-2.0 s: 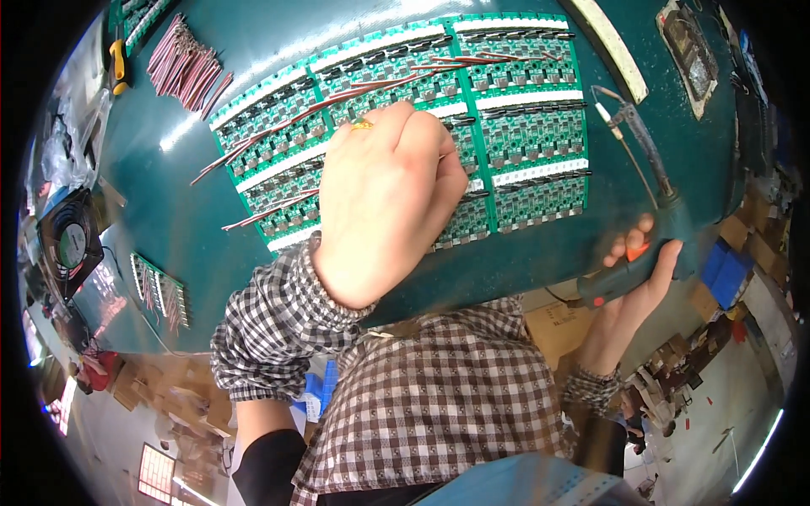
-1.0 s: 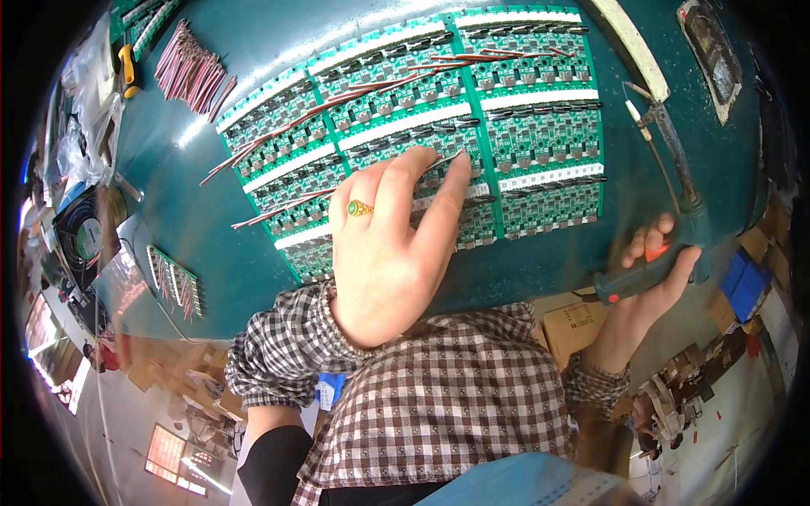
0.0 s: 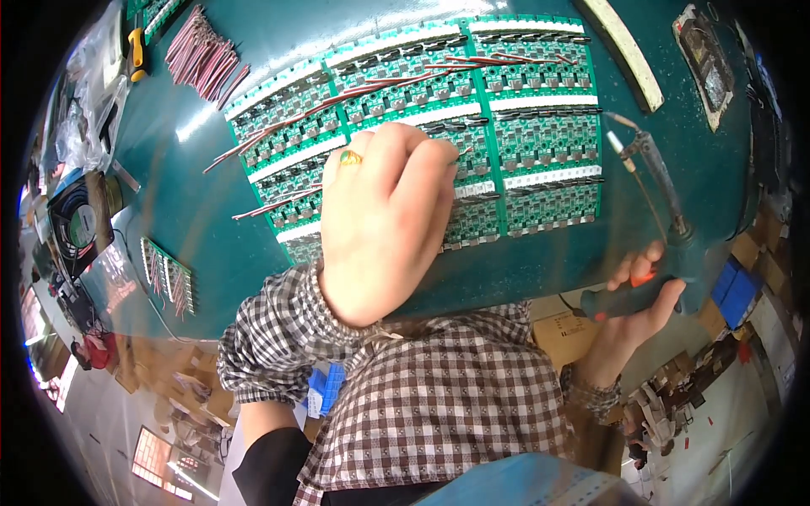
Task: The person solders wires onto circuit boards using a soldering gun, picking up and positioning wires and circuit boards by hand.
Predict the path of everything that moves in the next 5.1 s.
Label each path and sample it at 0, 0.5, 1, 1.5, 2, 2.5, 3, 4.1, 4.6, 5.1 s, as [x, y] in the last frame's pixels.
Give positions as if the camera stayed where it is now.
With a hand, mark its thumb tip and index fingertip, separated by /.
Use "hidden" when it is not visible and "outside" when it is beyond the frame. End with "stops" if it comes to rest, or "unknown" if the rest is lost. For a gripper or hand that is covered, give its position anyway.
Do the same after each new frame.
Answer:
green soldering gun: [680, 257] [765, 356] [729, 294] [679, 312] [662, 351] [667, 346] [665, 335] [696, 297] [736, 211] [726, 203]
left hand: [429, 173]/[443, 155] [448, 166]/[450, 161] [507, 188]/[522, 169] [598, 206]/[598, 181] [577, 205]/[580, 184] [571, 203]/[578, 173] [621, 240]/[621, 197] [554, 169]/[566, 153] [458, 182]/[460, 154] [455, 174]/[452, 146]
right hand: [686, 289]/[652, 249] [754, 353]/[759, 308] [721, 299]/[713, 268] [675, 324]/[666, 286] [655, 366]/[658, 331] [661, 364]/[662, 327] [649, 356]/[637, 300] [683, 304]/[676, 263] [737, 221]/[753, 198] [737, 218]/[747, 190]

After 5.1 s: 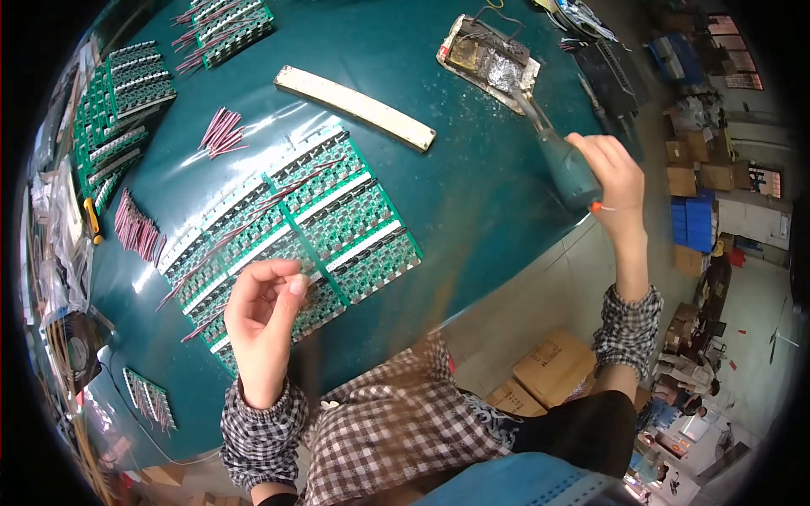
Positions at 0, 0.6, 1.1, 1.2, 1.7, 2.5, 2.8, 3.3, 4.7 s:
green soldering gun: [566, 167] [606, 125] [586, 144] [588, 154] [628, 186] [610, 166] [590, 245] [494, 306] [460, 324]
left hand: [299, 283]/[293, 267] [303, 288]/[297, 272] [307, 288]/[301, 272] [302, 289]/[296, 274] [303, 289]/[297, 274] [272, 290]/[265, 277] [289, 278]/[282, 260] [299, 252]/[294, 248] [307, 255]/[302, 248]
right hand: [587, 169]/[577, 141] [600, 124]/[586, 129] [561, 155]/[576, 141] [563, 165]/[577, 149] [633, 189]/[609, 190] [583, 171]/[587, 154] [572, 263]/[562, 235] [451, 328]/[464, 298] [423, 340]/[432, 307]

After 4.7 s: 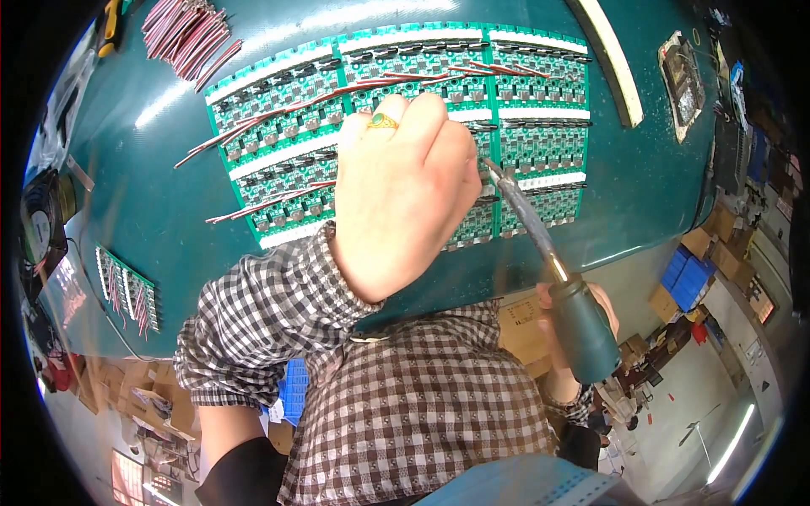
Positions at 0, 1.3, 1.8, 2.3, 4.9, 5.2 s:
green soldering gun: [580, 319] [582, 317] [583, 316] [584, 316] [599, 302] [595, 306]
right hand: [528, 315]/[557, 287] [528, 315]/[558, 283] [531, 314]/[560, 281] [532, 312]/[561, 281] [555, 308]/[564, 273] [542, 311]/[562, 279]

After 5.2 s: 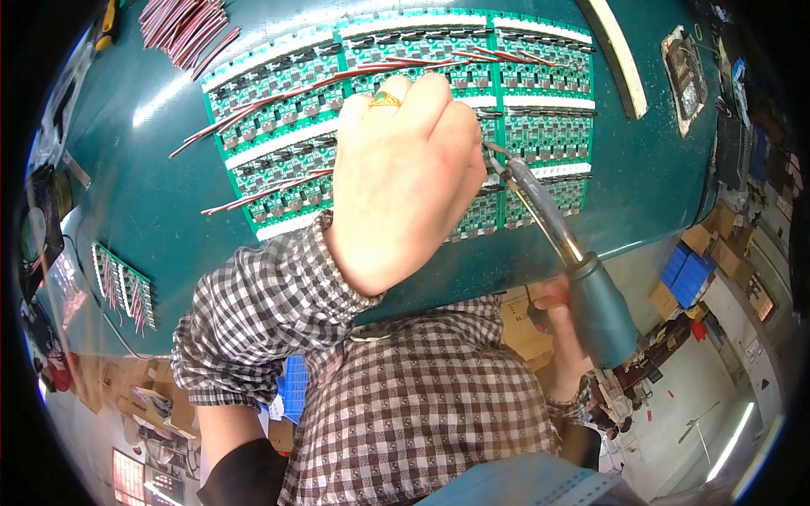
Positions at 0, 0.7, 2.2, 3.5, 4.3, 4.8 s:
green soldering gun: [597, 301] [595, 307] [665, 244] stops
green circuit board panel: [421, 61] [421, 61] [421, 61] [413, 172] [670, 375] [666, 351]
short red and white wire: hidden hidden [457, 159] hidden [711, 389] [709, 376]
left hand: [453, 148]/[459, 139] [453, 145]/[460, 138] [450, 165]/[461, 157] [378, 101]/[370, 34] unknown
right hand: [544, 306]/[564, 273] [538, 309]/[555, 288] [669, 260]/[656, 237] [660, 247]/[649, 223] stops

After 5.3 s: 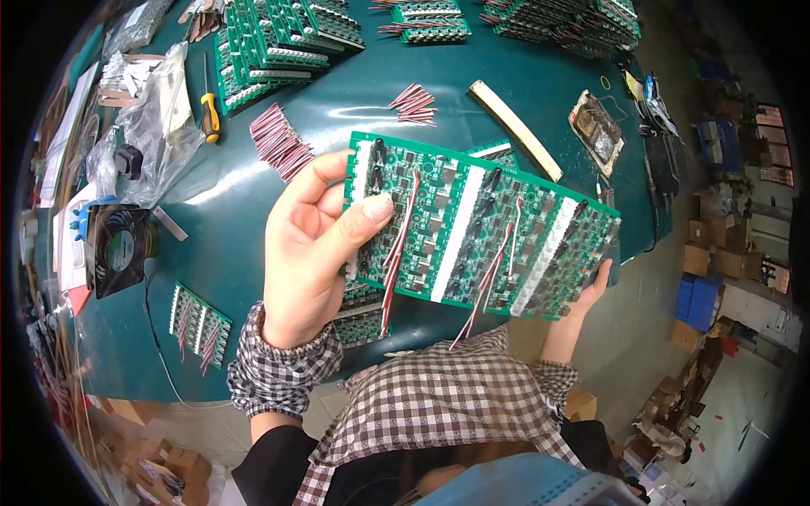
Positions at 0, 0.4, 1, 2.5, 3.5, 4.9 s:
green soldering gun: [614, 259] [613, 263] [608, 261] [592, 238] hidden [582, 240]
green circuit board panel: [478, 233] [446, 245] [422, 254] [420, 230] [413, 237] [420, 251]
green circuit board panel: [496, 154] [496, 154] [496, 154] [496, 154] [496, 154] [494, 213]
right hand: [605, 259]/[591, 249] [604, 259]/[590, 250] [610, 264]/[596, 251] [594, 245]/[576, 235] unknown

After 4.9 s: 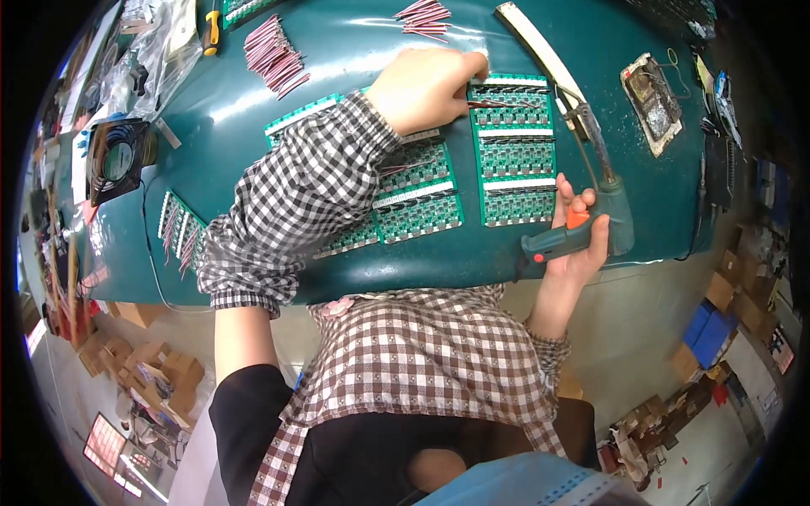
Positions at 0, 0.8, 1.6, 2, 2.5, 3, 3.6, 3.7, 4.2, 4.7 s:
green soldering gun: [611, 213] [598, 194] [599, 190] [596, 192] [599, 199] [599, 195] [598, 197] [599, 197] [599, 199] [604, 242]
green circuit board panel: [515, 152] [490, 147] stops
green circuit board panel: [304, 121] [304, 121] [304, 121] [304, 121] [336, 155] [317, 132] stops
left hand: [472, 102]/[478, 77] [450, 94]/[456, 88] [446, 90]/[444, 83] [370, 116]/[351, 80] [357, 161]/[323, 102] [449, 149]/[466, 99] [440, 179]/[463, 85] [445, 168]/[469, 69] [444, 166]/[472, 72] [484, 140]/[495, 129]
right hand: [607, 217]/[590, 197] [593, 201]/[573, 177] [595, 197]/[573, 175] [591, 200]/[573, 171] [593, 207]/[579, 175] [590, 201]/[573, 176] [590, 205]/[570, 183] [590, 205]/[571, 183] [592, 208]/[576, 185] [606, 264]/[574, 233]

